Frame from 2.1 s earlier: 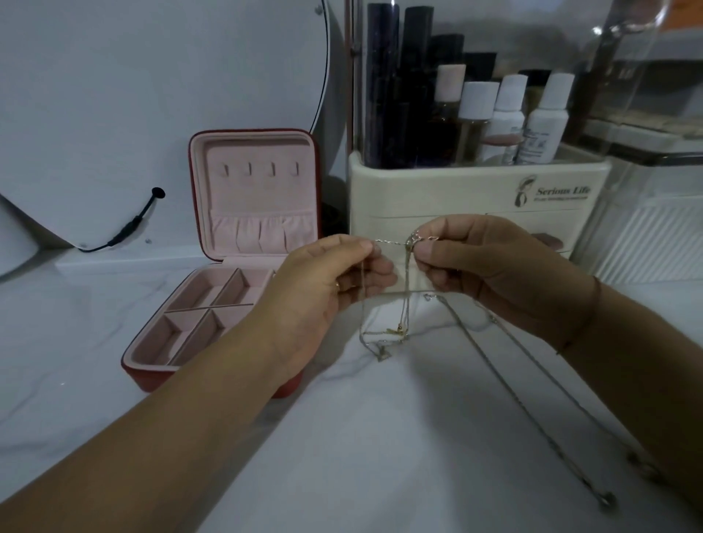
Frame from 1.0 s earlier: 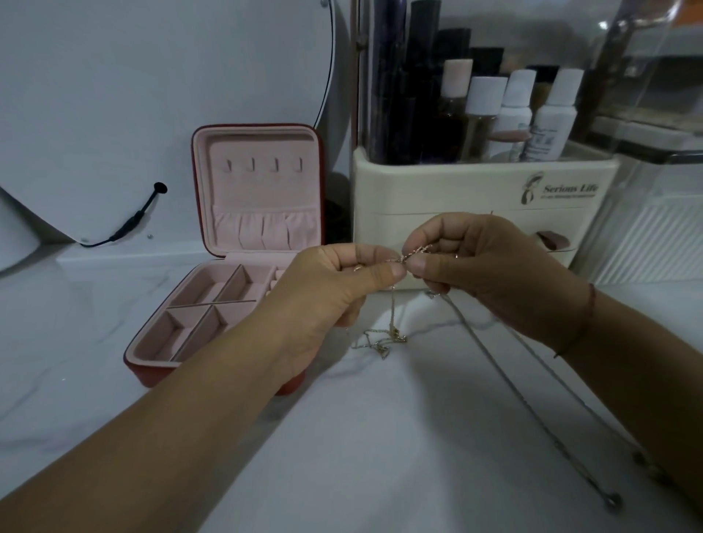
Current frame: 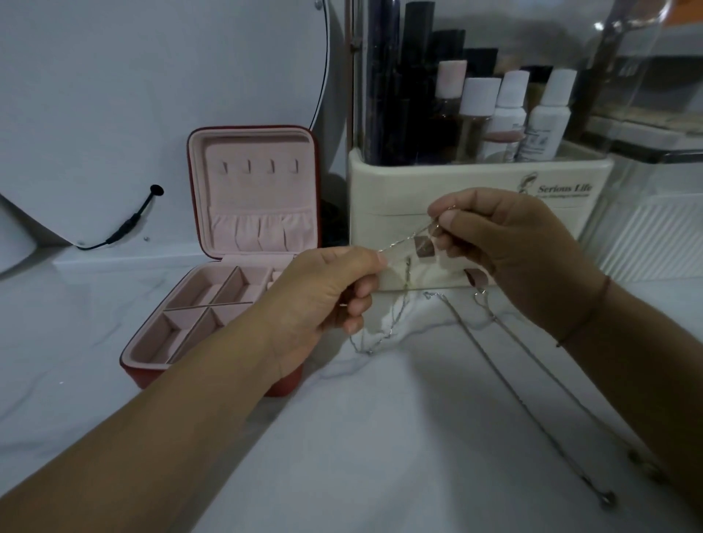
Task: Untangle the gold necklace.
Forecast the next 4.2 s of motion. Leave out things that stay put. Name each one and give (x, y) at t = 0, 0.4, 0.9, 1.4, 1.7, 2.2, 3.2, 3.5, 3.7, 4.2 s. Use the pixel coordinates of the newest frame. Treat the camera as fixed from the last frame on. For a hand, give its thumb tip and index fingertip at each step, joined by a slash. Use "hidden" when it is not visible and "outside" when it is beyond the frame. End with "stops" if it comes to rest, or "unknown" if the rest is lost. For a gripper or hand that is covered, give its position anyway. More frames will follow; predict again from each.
tangled gold necklace chains with pendants: (398, 297) (401, 279) (387, 249) (399, 282) (396, 300) (392, 311) (401, 312) (401, 312) (396, 312) (413, 313)
left hand: (386, 261)/(369, 277) (377, 262)/(369, 276) (315, 196)/(318, 210) (351, 231)/(360, 256) (390, 252)/(398, 253) (398, 268)/(405, 277) (410, 278)/(414, 286) (401, 275)/(407, 275) (409, 277)/(406, 270) (394, 258)/(404, 264)
right hand: (443, 217)/(427, 214) (462, 194)/(462, 187) (446, 233)/(433, 235) (431, 230)/(414, 226) (422, 256)/(389, 246) (409, 267)/(390, 261) (408, 248)/(393, 260) (406, 251)/(392, 261) (406, 249)/(394, 258) (411, 244)/(399, 258)

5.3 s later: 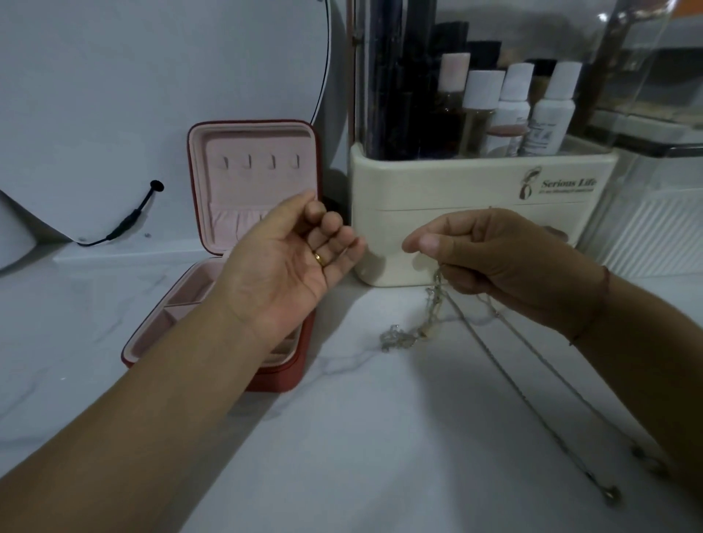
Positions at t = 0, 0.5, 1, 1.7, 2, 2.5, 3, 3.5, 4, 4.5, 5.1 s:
tangled gold necklace chains with pendants: (431, 308) (420, 306) (396, 301) (401, 298) (403, 306) (401, 295) (373, 289) (385, 274) (385, 263) (376, 292) (371, 310)
left hand: (319, 192)/(318, 211) (424, 287)/(426, 278) (397, 244)/(405, 270) (411, 269)/(415, 270) (416, 282)/(415, 275) (409, 266)/(415, 277) (401, 253)/(403, 266) (374, 246)/(347, 267) (339, 221)/(342, 231) (355, 210)/(375, 235) (372, 209)/(395, 240)
right hand: (425, 242)/(403, 251) (422, 236)/(396, 241) (412, 264)/(410, 271) (434, 233)/(411, 234) (424, 238)/(404, 240) (440, 218)/(426, 219) (406, 268)/(397, 271) (445, 198)/(443, 219) (438, 223)/(426, 247) (405, 280)/(397, 298) (388, 297)/(360, 302)

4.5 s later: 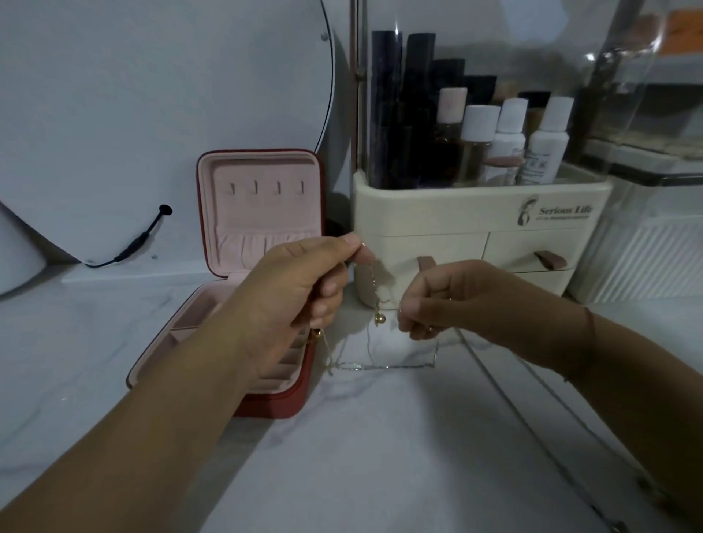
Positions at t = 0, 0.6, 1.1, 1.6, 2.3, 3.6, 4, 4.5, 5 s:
tangled gold necklace chains with pendants: (378, 319) (373, 337) (374, 325) (397, 311) (408, 310) (402, 330) (394, 323) (391, 314) (395, 272)
left hand: (357, 240)/(377, 263) (374, 241)/(396, 270) (346, 232)/(358, 257) (359, 249)/(372, 272) (369, 264)/(382, 275) (419, 292)/(418, 281) (394, 278)/(399, 283) (380, 275)/(390, 280) (352, 242)/(345, 262)
right hand: (406, 307)/(399, 324) (390, 323)/(362, 327) (400, 304)/(398, 296) (427, 263)/(420, 247) (436, 247)/(426, 231) (412, 270)/(403, 265) (423, 251)/(411, 257) (420, 236)/(413, 254) (489, 195)/(469, 209)

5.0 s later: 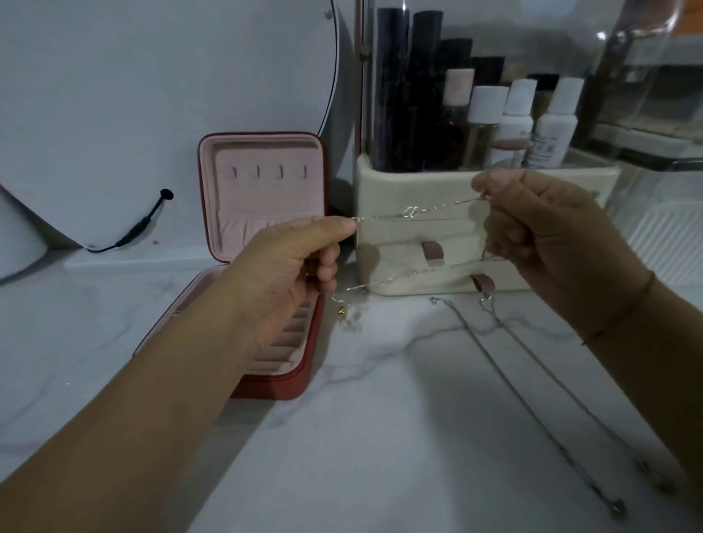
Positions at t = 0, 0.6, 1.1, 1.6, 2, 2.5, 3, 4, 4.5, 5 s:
tangled gold necklace chains with pendants: (400, 255) (405, 262) (406, 259) (408, 258) (409, 263) (410, 261) (401, 277) (402, 281) (401, 287) (403, 293)
left hand: (356, 226)/(349, 244) (325, 224)/(332, 224) (330, 202)/(323, 226) (339, 208)/(336, 224) (356, 242)/(363, 236) (366, 267)/(392, 265) (379, 309)/(351, 316) (385, 332)/(364, 323) (346, 224)/(362, 259) (381, 252)/(366, 297)
right hand: (496, 176)/(475, 192) (502, 170)/(483, 188) (512, 164)/(488, 182) (518, 150)/(497, 174) (520, 156)/(502, 175) (527, 157)/(498, 175) (484, 180)/(476, 197) (465, 196)/(460, 212) stops

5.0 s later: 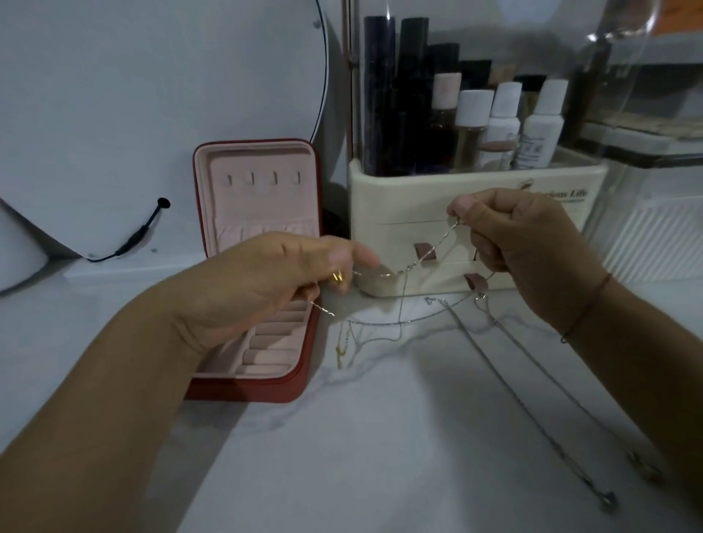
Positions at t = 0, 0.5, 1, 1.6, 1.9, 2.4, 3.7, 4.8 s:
tangled gold necklace chains with pendants: (395, 295) (401, 298) (418, 287) (436, 308) (413, 304) (400, 304) (379, 310) (395, 320)
left hand: (370, 256)/(357, 300) (367, 279)/(376, 319) (345, 235)/(328, 279) (377, 306)/(362, 330) (409, 322)/(416, 299) (397, 281)/(408, 273) (361, 232)/(364, 249) (393, 265)/(405, 272)
right hand: (457, 196)/(450, 217) (456, 199)/(448, 217) (497, 162)/(475, 181) (478, 183)/(453, 200) (454, 205)/(431, 220) (451, 203)/(428, 221) (400, 269)/(394, 284) (403, 256)/(407, 269)

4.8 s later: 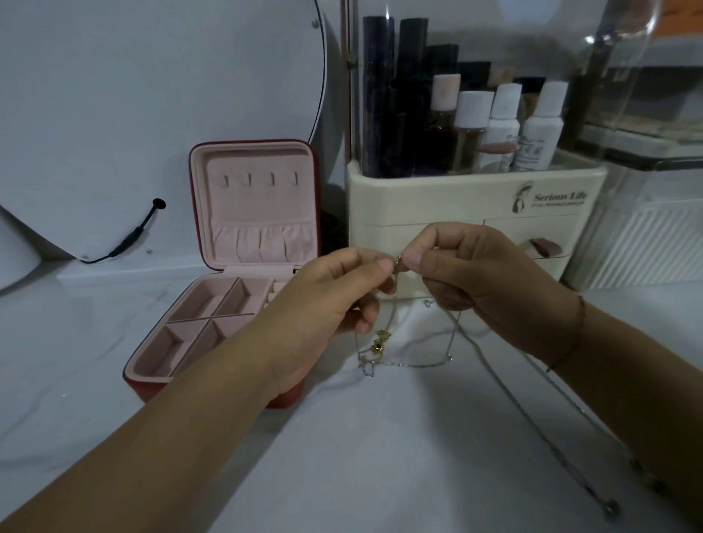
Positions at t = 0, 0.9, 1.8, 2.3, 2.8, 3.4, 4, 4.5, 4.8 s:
left hand: (392, 268)/(404, 275) (376, 263)/(378, 257) (398, 272)/(403, 271) (403, 279)/(398, 275) (369, 250)/(378, 246) (370, 239)/(380, 247) (351, 229)/(364, 233) (363, 230)/(374, 236) (358, 229)/(371, 233)
right hand: (402, 259)/(406, 272) (403, 263)/(396, 268) (408, 261)/(401, 266) (405, 262)/(406, 272) (390, 280)/(391, 293) (397, 265)/(379, 276) (402, 294)/(378, 291) (393, 294)/(379, 303) (398, 295)/(372, 294)

